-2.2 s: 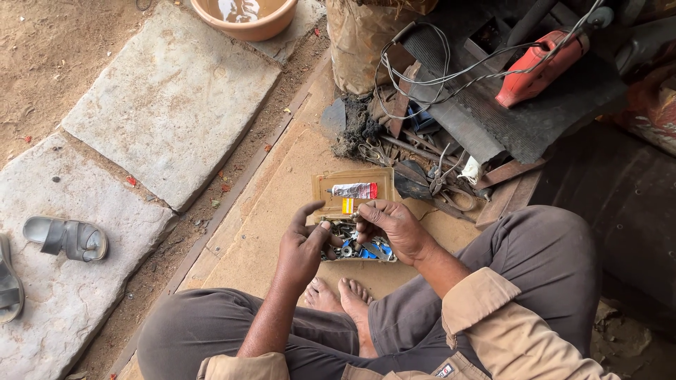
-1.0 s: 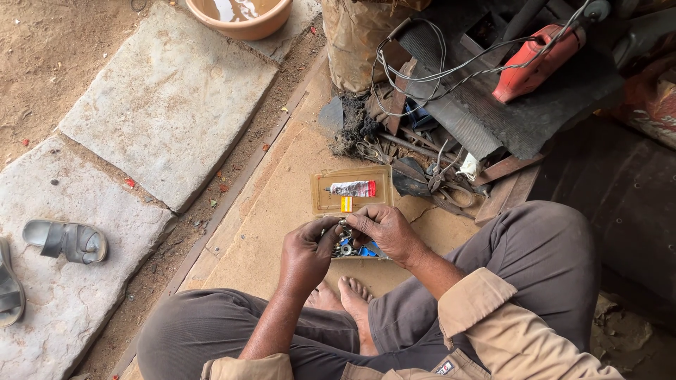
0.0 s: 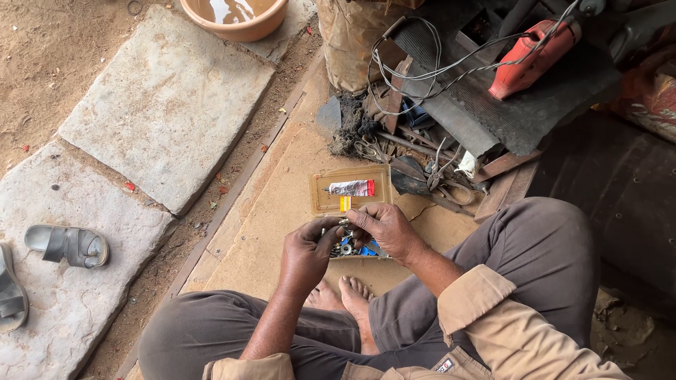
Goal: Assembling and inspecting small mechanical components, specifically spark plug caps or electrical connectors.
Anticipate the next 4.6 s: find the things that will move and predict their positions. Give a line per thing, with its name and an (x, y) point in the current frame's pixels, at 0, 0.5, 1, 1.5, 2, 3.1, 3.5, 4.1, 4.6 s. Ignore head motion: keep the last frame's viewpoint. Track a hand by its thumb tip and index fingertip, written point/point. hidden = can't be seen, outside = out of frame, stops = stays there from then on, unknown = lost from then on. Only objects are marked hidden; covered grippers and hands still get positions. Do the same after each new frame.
small metal valve pin: (341, 221) (339, 221) (338, 221) (339, 221) (340, 222) (335, 219) (339, 222) (328, 217) (250, 213)
left hand: (340, 230)/(340, 222) (339, 228)/(338, 221) (337, 228)/(338, 221) (337, 228)/(338, 220) (339, 228)/(340, 219) (329, 220)/(331, 218) (336, 226)/(337, 224) (323, 220)/(324, 220) (279, 205)/(274, 209)
right hand: (352, 213)/(351, 228) (351, 217)/(345, 228) (349, 225)/(344, 217) (353, 215)/(348, 228) (351, 225)/(347, 216) (352, 220)/(347, 214) (352, 223)/(347, 217) (362, 207)/(356, 205) (363, 213)/(360, 214)

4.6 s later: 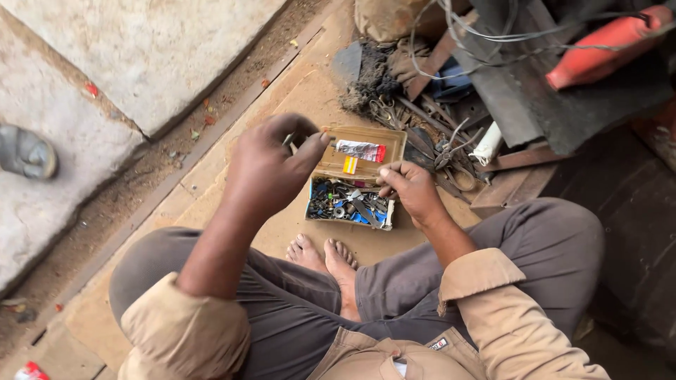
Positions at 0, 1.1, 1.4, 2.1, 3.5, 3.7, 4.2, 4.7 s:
left hand: (328, 137)/(314, 142) (299, 160)/(292, 154) (309, 161)/(307, 155) (313, 165)/(309, 156) (307, 162)/(305, 155) stops
right hand: (385, 172)/(380, 173) (358, 208)/(367, 195) (366, 207)/(368, 198) (352, 202)/(360, 196) (373, 206)/(373, 204) (385, 187)/(384, 187) (356, 182)/(356, 185) (366, 192)/(368, 192)

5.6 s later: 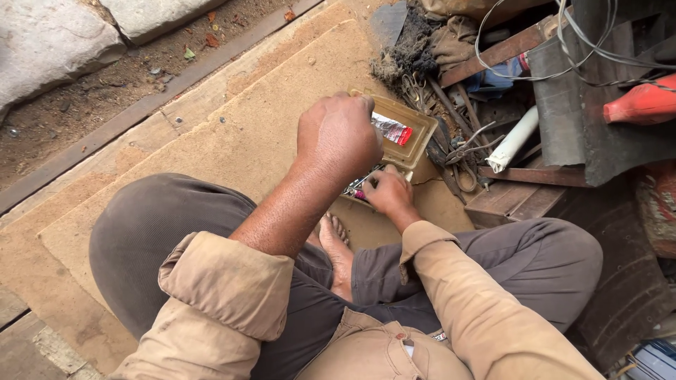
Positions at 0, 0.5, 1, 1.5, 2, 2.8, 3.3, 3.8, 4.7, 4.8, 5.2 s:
small metal valve pin: hidden hidden hidden (412, 156) (422, 172) (420, 159) (421, 158) (417, 157) stops
brass valve stem: hidden hidden (370, 176) (440, 173) (433, 172) (431, 163) (428, 162) (422, 162) (418, 160) (418, 160) (423, 154)
left hand: (364, 130)/(360, 122) (364, 127)/(364, 118) (367, 129)/(367, 119) (406, 161)/(407, 151) (422, 179)/(421, 169) (418, 156)/(419, 153) (421, 157)/(420, 152) (418, 159)/(416, 154) (414, 158)/(412, 154) (416, 160)/(413, 154) (408, 152)/(410, 147)
right hand: (365, 183)/(370, 181) (354, 165)/(361, 160) (375, 179)/(372, 177) (451, 181)/(442, 169) (445, 177)/(436, 165) (443, 170)/(429, 161) (440, 171)/(429, 160) (434, 172)/(422, 163) (422, 171)/(418, 159) (424, 170)/(420, 158) (430, 166)/(425, 152)

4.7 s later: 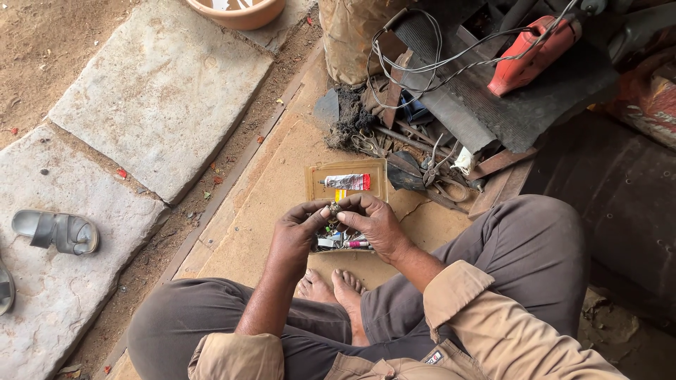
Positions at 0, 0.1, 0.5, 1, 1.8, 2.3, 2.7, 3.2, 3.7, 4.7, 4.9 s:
small metal valve pin: (330, 209) (329, 209) (328, 208) (333, 209) (333, 208) hidden hidden hidden hidden (343, 205) (343, 206)
brass valve stem: (336, 208) (336, 208) (339, 201) (336, 204) (337, 205) (347, 204) (353, 203) (352, 200) (351, 201) stops
left hand: (325, 211)/(329, 206) (326, 211)/(330, 206) (319, 209)/(326, 202) (332, 214)/(333, 209) (331, 214)/(333, 210) (337, 215)/(339, 210) (345, 214)/(346, 210) (346, 221)/(342, 218) (321, 207)/(323, 192) (340, 209)/(339, 202) (341, 210)/(340, 204)
right hand: (342, 215)/(339, 206) (343, 214)/(339, 205) (347, 208)/(344, 198) (344, 210)/(341, 201) (343, 211)/(341, 204) (345, 214)/(339, 208) (361, 210)/(354, 200) (363, 205)/(355, 198) (369, 194)/(362, 189) (354, 208)/(346, 202) (353, 210)/(345, 203)

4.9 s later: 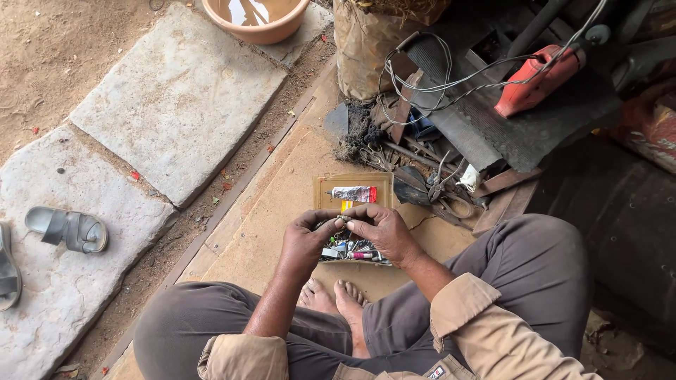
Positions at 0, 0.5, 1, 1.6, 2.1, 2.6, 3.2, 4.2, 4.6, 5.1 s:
left hand: (339, 222)/(339, 216) (336, 221)/(338, 218) (332, 220)/(336, 214) (341, 223)/(340, 217) (338, 222)/(340, 214) (330, 217)/(333, 214) stops

